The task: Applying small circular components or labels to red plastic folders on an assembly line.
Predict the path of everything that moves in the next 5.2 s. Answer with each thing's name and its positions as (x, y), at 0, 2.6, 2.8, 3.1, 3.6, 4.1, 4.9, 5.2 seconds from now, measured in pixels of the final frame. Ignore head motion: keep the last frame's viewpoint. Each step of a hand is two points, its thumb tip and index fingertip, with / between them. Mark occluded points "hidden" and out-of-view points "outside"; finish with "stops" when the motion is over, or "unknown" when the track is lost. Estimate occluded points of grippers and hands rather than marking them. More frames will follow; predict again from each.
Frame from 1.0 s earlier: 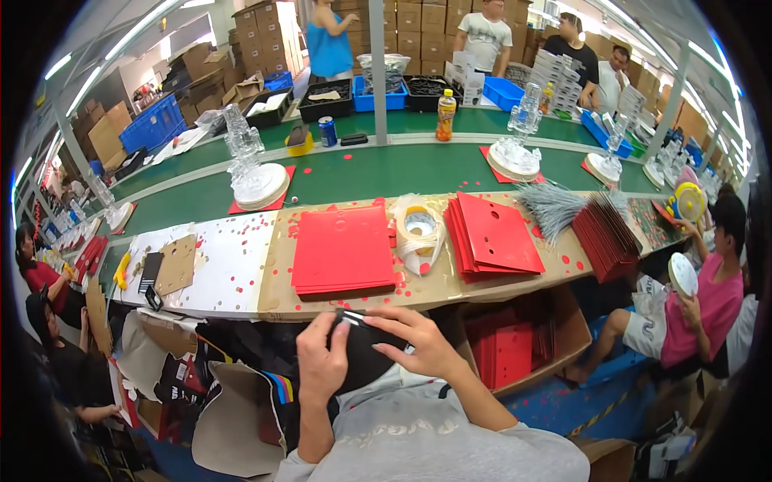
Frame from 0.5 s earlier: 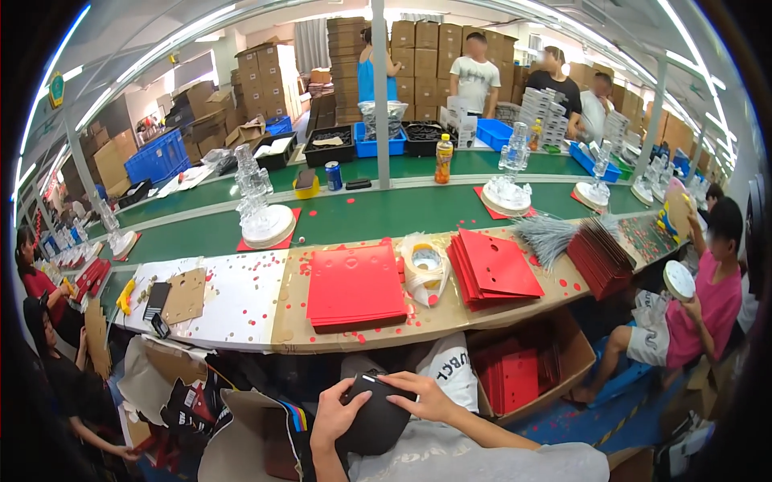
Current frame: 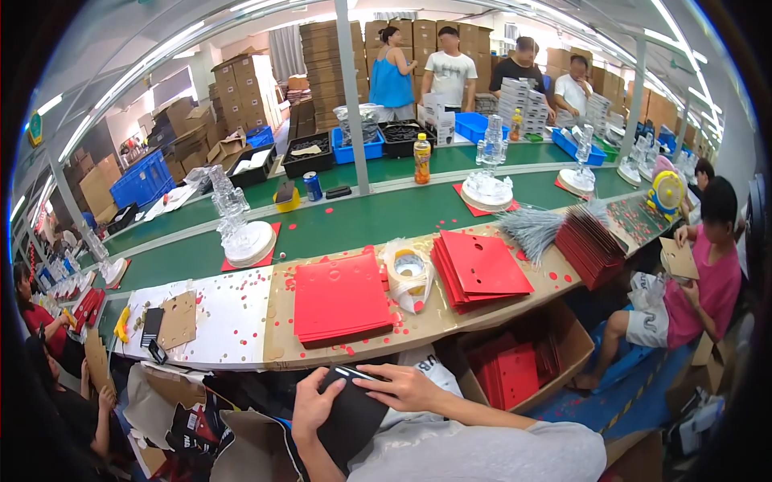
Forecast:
black sheets with white adhesive strips: (351, 412) (363, 365) (359, 363) (364, 358) (362, 359) (361, 361) (348, 367) (372, 381)
right hand: (372, 395)/(356, 381) (373, 364)/(364, 345) (373, 359)/(365, 342) (391, 345)/(381, 326) (388, 341)/(374, 327) (381, 354)/(363, 343) (389, 360)/(373, 322) (410, 365)/(418, 354)

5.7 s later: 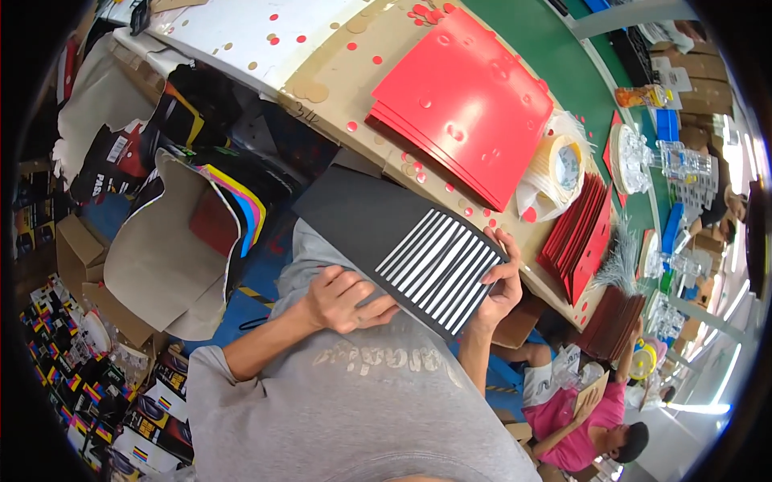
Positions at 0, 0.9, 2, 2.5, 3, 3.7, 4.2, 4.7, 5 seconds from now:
black sheets with white adhesive strips: (398, 247) (388, 286) (391, 217) (392, 212) (403, 216) (419, 183) (418, 185) (403, 197) (384, 224)
red sheet with punched holes: (464, 106) (464, 106) (464, 106) (464, 106) (464, 106) (468, 100) (467, 95) (527, 104) (638, 240)
left hand: (388, 303)/(396, 295) (421, 255)/(426, 245) (414, 213)/(394, 207) (403, 207)/(375, 207) (423, 201)/(400, 191) (430, 162)/(416, 136) (426, 158)/(414, 130) (411, 174)/(401, 156) (367, 210)/(365, 190)
right hand: (468, 271)/(482, 279) (455, 256)/(438, 238) (437, 81)/(439, 81) (433, 79)/(438, 74) (492, 74)/(502, 56) (497, 60)/(501, 52) (505, 55)/(507, 49) (554, 52)/(557, 41) (690, 283)/(690, 269)

